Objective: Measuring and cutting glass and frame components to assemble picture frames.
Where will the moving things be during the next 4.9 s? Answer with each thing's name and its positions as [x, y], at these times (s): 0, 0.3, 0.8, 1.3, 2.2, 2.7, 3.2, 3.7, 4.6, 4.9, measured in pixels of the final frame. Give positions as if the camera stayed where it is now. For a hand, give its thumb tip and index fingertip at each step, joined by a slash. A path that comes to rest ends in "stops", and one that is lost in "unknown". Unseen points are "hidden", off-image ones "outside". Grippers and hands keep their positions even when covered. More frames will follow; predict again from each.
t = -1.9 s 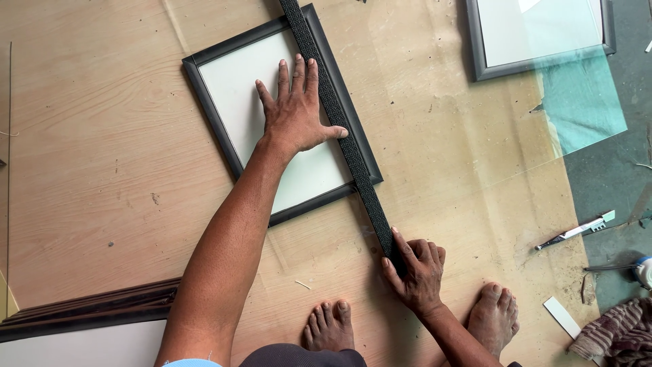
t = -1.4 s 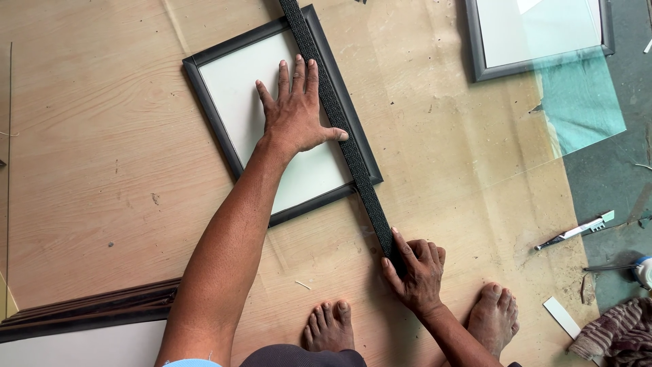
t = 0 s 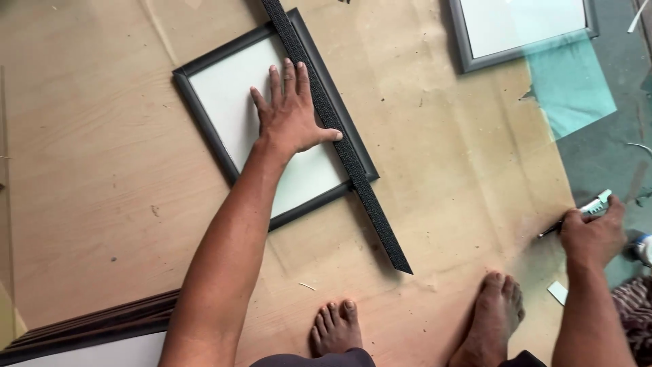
long black moulding strip: [336, 133] [335, 133] [340, 133] [340, 135] [337, 137] [333, 138] [323, 127] [288, 79] outside [250, 8]
pen-shaped glass cutter: [578, 213] [607, 213] [418, 212] [388, 222] [385, 223] [405, 215] [380, 202] [321, 104] outside outside
left hand: [339, 141]/[301, 64] [339, 143]/[300, 66] [340, 143]/[300, 67] [338, 144]/[298, 70] [335, 144]/[298, 70] [337, 145]/[296, 71] [337, 144]/[294, 67] [330, 140]/[291, 59] [324, 125]/[283, 51] [324, 128]/[284, 50]
right hand: [574, 213]/[608, 205] [609, 197]/[609, 189] [385, 208]/[397, 196] [367, 217]/[375, 212] [366, 219]/[373, 211] [390, 200]/[381, 195] [373, 198]/[374, 189] [333, 114]/[330, 99] outside outside

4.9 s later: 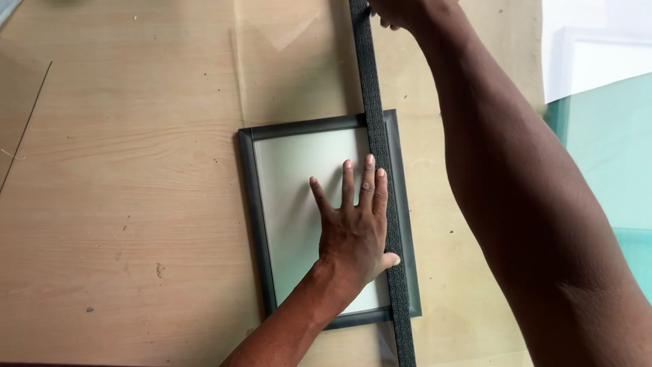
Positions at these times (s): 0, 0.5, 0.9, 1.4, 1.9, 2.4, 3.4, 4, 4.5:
long black moulding strip: [382, 168] [390, 236] [445, 320] [450, 290] [648, 212] outside outside stops
pen-shaped glass cutter: [371, 10] [426, 197] outside outside outside outside outside stops
large clear glass sheet: [474, 173] [474, 173] [474, 173] [474, 173] [474, 173] [474, 173] [424, 138] [426, 143] [495, 137]
left hand: [398, 267]/[377, 173] [398, 266]/[374, 170] [408, 269]/[387, 167] [392, 257]/[365, 187] [360, 273]/[332, 216] [306, 305]/[281, 224] outside/[380, 365] outside/[379, 356] outside/[369, 356]
right hand: [388, 11]/[401, 38] [406, 192]/[408, 190] outside outside outside outside outside/[466, 349] outside/[448, 330] outside/[449, 328]

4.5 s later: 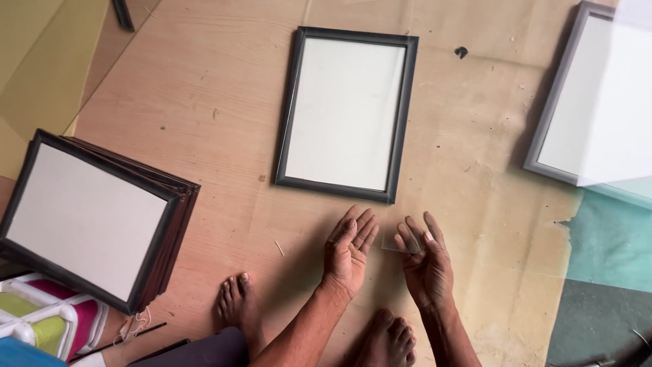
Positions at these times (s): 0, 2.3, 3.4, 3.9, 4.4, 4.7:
large clear glass sheet: [530, 143] [599, 80] [599, 115] [624, 123] [571, 105] [492, 83]
narrow clear glass piece: [341, 127] [119, 56] [91, 34] stops
dark picture frame with white backing: [601, 102] [601, 102] [601, 102] outside [552, 153] [539, 158]
left hand: [350, 218]/[359, 206] [35, 93]/[31, 101] [415, 111]/[393, 120] [459, 88]/[480, 82] [404, 94]/[423, 90] [361, 132]/[376, 125]
right hand: [429, 236]/[426, 215] [516, 242]/[497, 230] [465, 235]/[454, 225] [556, 198]/[592, 175] [473, 225]/[469, 203] [524, 302]/[533, 296]

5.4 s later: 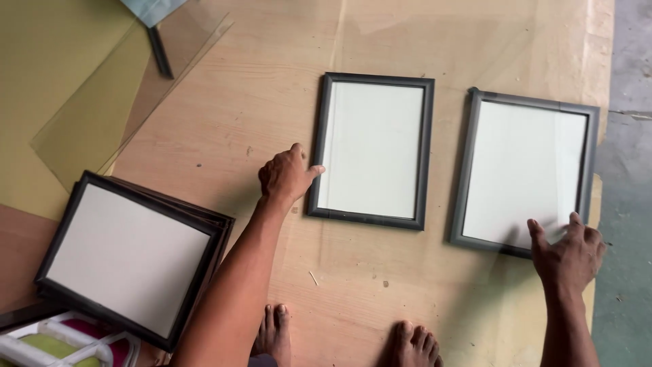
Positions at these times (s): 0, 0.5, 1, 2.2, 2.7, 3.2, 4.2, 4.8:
large clear glass sheet: [453, 133] [447, 135] [447, 145] [446, 152] [447, 154] [447, 161] [440, 161] [439, 163]
left hand: [323, 170]/[302, 165] [332, 183]/[317, 152] [331, 189]/[320, 154] [336, 195]/[333, 159] [334, 198]/[333, 161] [334, 198]/[333, 163] [328, 198]/[327, 163] [329, 201]/[328, 165]
right hand: [534, 227]/[576, 221] [535, 223]/[574, 212] [542, 219]/[569, 203] [558, 208]/[575, 206] [561, 213]/[577, 207] [566, 214]/[573, 209] [572, 177]/[577, 166] [569, 180]/[575, 168]

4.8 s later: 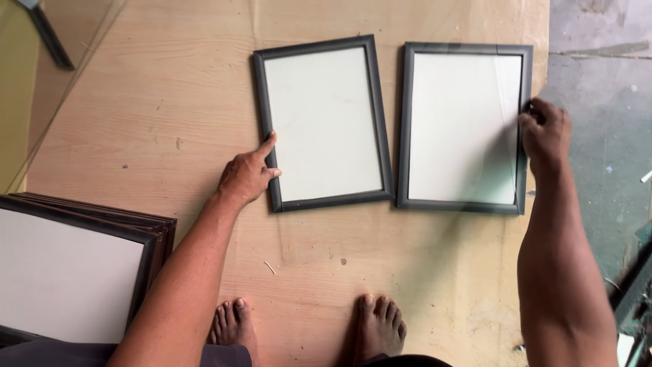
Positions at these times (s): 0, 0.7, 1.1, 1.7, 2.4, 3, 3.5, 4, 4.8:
long black moulding strip: [634, 285] [618, 308] [640, 317] [385, 135] [350, 125] [366, 124] [369, 132] stops
large clear glass sheet: [392, 117] [382, 119] [378, 126] [376, 126] [393, 120] stops
left hand: [280, 174]/[273, 134] [285, 174]/[277, 130] [283, 175]/[277, 134] [281, 173]/[274, 133] [309, 154]/[299, 108] [364, 144]/[354, 80] [362, 151]/[354, 81] stops
right hand: [524, 119]/[530, 105] [589, 323]/[619, 322] [606, 348]/[626, 346] [396, 242]/[413, 220] [363, 259]/[381, 233] [366, 270]/[383, 248] [371, 269]/[385, 249] stops

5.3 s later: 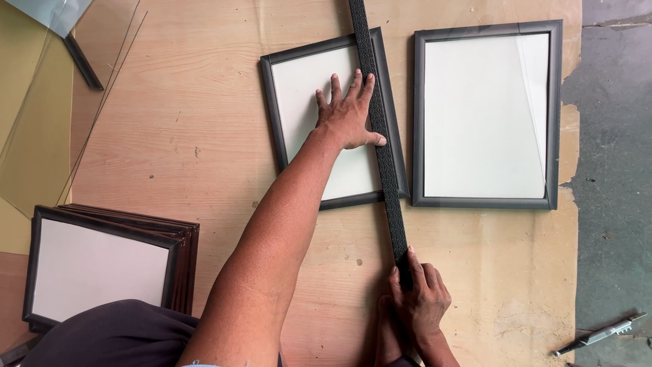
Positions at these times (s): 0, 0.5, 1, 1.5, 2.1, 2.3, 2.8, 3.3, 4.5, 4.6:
long black moulding strip: [380, 131] [380, 132] [380, 134] [380, 134] [382, 133] [382, 133] [382, 133] [373, 155] stops
pen-shaped glass cutter: [601, 333] [601, 333] [601, 333] [601, 333] [601, 333] [601, 333] [601, 333] [601, 333] [426, 233] [419, 227]
left hand: [383, 148]/[371, 76] [381, 149]/[371, 76] [382, 154]/[371, 76] [385, 154]/[371, 77] [386, 164]/[373, 84] [386, 165]/[371, 83] [387, 166]/[373, 84] [374, 168]/[357, 87] [375, 174]/[359, 93] [375, 174]/[359, 92]
right hand: [398, 269]/[412, 249] [397, 269]/[411, 249] [396, 269]/[410, 248] [397, 270]/[411, 250] [398, 268]/[412, 248] [398, 268]/[412, 248] [400, 272]/[415, 251] [602, 329]/[642, 338] [413, 210]/[399, 203] [403, 207]/[396, 197]

